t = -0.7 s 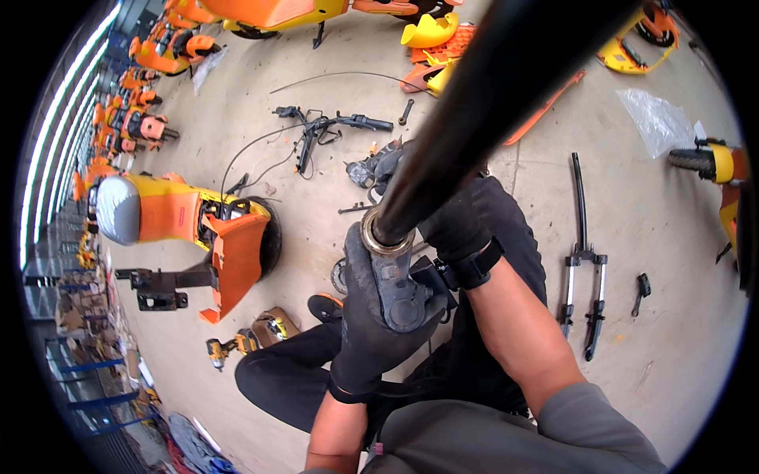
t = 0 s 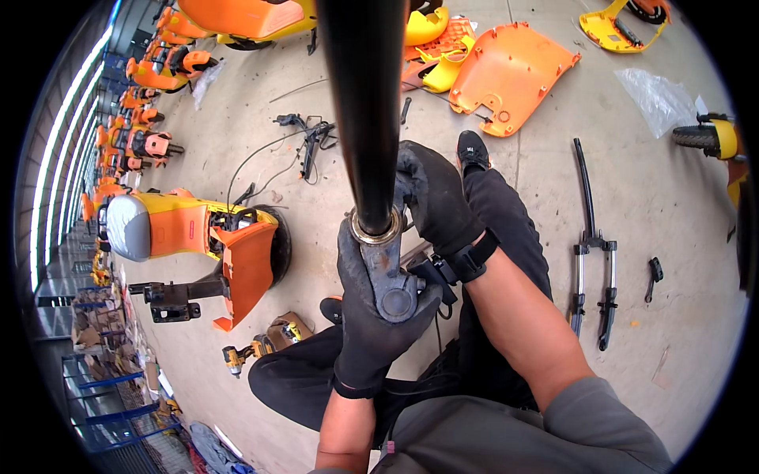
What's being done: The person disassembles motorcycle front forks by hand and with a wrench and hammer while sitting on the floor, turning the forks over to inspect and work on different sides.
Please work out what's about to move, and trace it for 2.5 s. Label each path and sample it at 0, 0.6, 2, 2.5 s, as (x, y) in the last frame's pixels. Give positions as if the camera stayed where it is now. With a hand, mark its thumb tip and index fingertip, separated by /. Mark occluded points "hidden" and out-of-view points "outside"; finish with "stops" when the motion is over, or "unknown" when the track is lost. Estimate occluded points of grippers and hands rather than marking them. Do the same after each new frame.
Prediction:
front fork with black steerer tube and amber reflector: (381, 245) (363, 210) (356, 237) (368, 216)
left hand: (437, 294)/(349, 230) (400, 255)/(333, 197) (359, 237)/(362, 223) (380, 235)/(380, 215)
right hand: (387, 176)/(390, 170) (387, 171)/(384, 157) (388, 274)/(382, 272) (378, 274)/(379, 273)

